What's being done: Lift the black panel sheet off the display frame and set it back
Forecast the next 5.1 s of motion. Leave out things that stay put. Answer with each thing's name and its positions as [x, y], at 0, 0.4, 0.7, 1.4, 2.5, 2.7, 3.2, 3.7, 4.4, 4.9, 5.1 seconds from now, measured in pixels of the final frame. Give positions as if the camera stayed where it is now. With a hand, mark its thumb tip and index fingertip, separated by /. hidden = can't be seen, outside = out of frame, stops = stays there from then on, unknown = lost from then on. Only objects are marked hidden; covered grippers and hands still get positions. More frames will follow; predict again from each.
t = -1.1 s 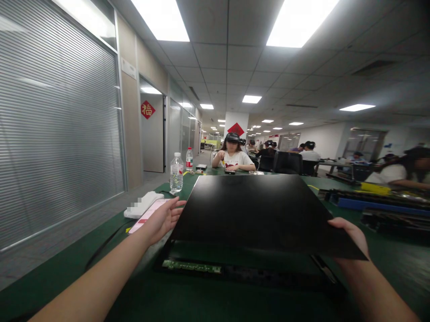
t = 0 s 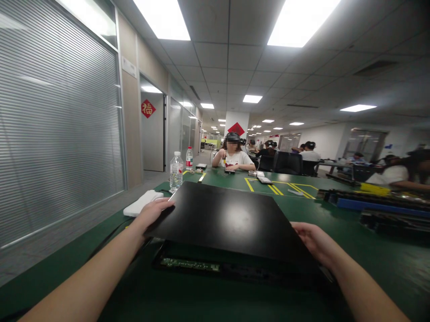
black panel sheet: [228, 219] [228, 221] [232, 222] [233, 226] stops
left hand: [175, 201]/[174, 202] [176, 205]/[177, 203] [180, 210]/[182, 210] [183, 215]/[189, 211] [188, 216]/[189, 210] [189, 218]/[192, 210] [191, 218]/[192, 213] stops
right hand: [290, 228]/[282, 224] [296, 229]/[292, 222] [299, 227]/[294, 223] [299, 227]/[297, 227] [300, 228]/[299, 230] stops

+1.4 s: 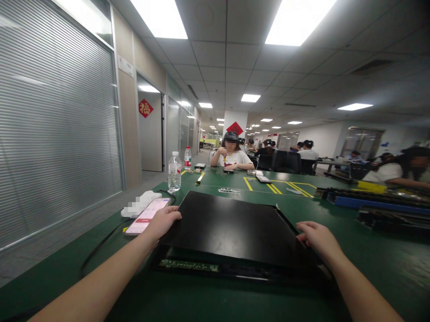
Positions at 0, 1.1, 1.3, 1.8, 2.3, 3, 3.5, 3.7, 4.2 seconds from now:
left hand: [181, 216]/[187, 211] [186, 217]/[188, 210] [187, 219]/[190, 210] [190, 219]/[190, 214] stops

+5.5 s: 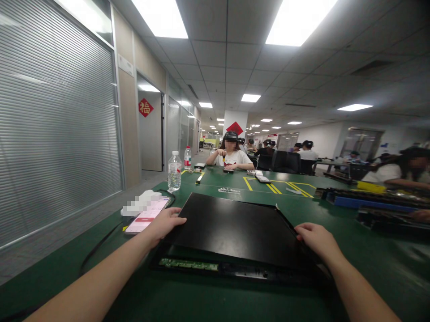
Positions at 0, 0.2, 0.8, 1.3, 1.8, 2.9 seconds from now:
left hand: [189, 220]/[187, 212] [189, 220]/[187, 213] [189, 221]/[189, 215] [190, 219]/[189, 211] [192, 218]/[190, 209] [187, 228]/[186, 224]

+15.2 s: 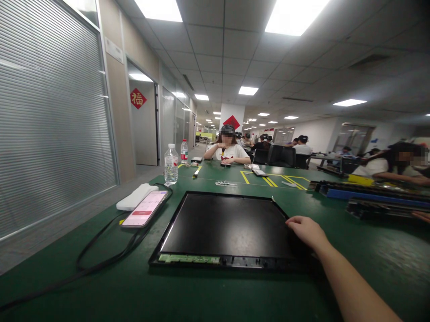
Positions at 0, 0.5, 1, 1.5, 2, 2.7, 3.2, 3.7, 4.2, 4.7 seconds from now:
black panel sheet: [228, 224] [228, 224] [228, 224] [228, 224] [228, 224] [228, 224] [228, 224] [228, 224] [235, 220] [232, 216]
black display frame with circuit board: [235, 262] [235, 262] [235, 262] [235, 262] [235, 262] [235, 262] [235, 262] [235, 262] [241, 255] [236, 250]
right hand: [290, 224]/[287, 225] [291, 223]/[287, 225] [293, 221]/[289, 223] [293, 220]/[289, 222] [293, 222]/[288, 224] [295, 222]/[290, 224] [299, 222]/[295, 223] [298, 224]/[295, 223] [299, 223]/[295, 222] [295, 224]/[290, 224]

